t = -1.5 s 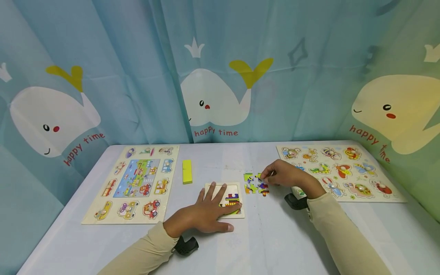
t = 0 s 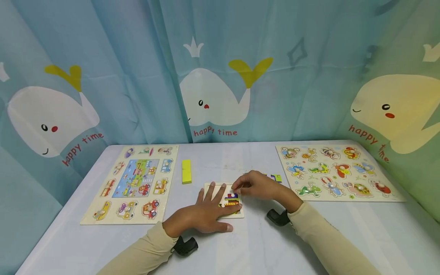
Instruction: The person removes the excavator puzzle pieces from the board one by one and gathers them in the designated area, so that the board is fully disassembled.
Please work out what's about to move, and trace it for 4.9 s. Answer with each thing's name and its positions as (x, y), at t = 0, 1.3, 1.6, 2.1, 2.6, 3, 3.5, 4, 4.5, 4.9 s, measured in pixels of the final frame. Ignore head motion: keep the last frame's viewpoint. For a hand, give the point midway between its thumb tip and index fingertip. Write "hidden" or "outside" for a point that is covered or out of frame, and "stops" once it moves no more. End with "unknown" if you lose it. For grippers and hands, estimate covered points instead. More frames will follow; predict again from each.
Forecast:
purple striped puzzle piece: (232, 199) (232, 198) (234, 195) (239, 188) (255, 186) (268, 185) (275, 190) stops
right hand: (243, 191) (241, 194) (243, 189) (248, 183) (263, 182) (276, 181) (284, 185) (283, 181) (264, 178) (249, 181)

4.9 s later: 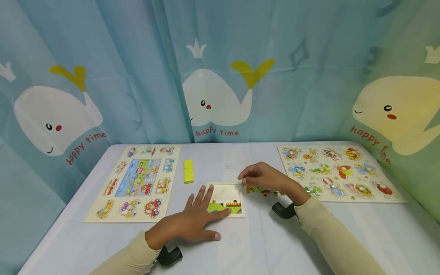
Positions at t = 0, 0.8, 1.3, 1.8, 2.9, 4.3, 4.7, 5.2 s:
green and blue corner puzzle piece: (213, 208) (213, 208) (213, 208) (213, 208) (222, 198) (252, 200) (252, 202) (253, 205)
right hand: (251, 181) (225, 195) (223, 198) (221, 199) (228, 194) (261, 195) (260, 198) (261, 193)

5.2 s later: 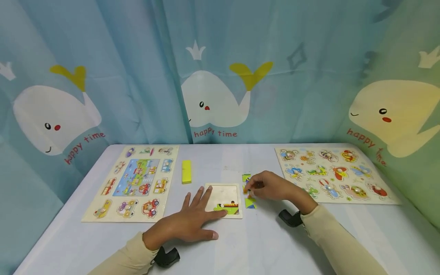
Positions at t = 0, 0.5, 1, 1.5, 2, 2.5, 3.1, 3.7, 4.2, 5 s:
green edge puzzle piece: (221, 208) (221, 208) (221, 208) (221, 208) (221, 208) (221, 207) (227, 202) (250, 197) (261, 203) (263, 203)
right hand: (258, 193) (243, 193) (233, 198) (229, 199) (229, 199) (229, 203) (235, 197) (256, 193) (269, 199) (272, 200)

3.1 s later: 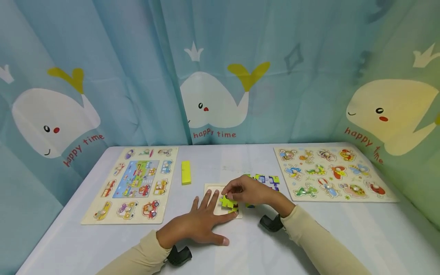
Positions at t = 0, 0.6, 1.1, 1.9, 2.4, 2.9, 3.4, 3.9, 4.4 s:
green edge puzzle piece: (228, 202) (250, 197) (261, 203) stops
right hand: (235, 197) (256, 192) (269, 199) (271, 200) (271, 192) (245, 198) (239, 199) (240, 199) unknown

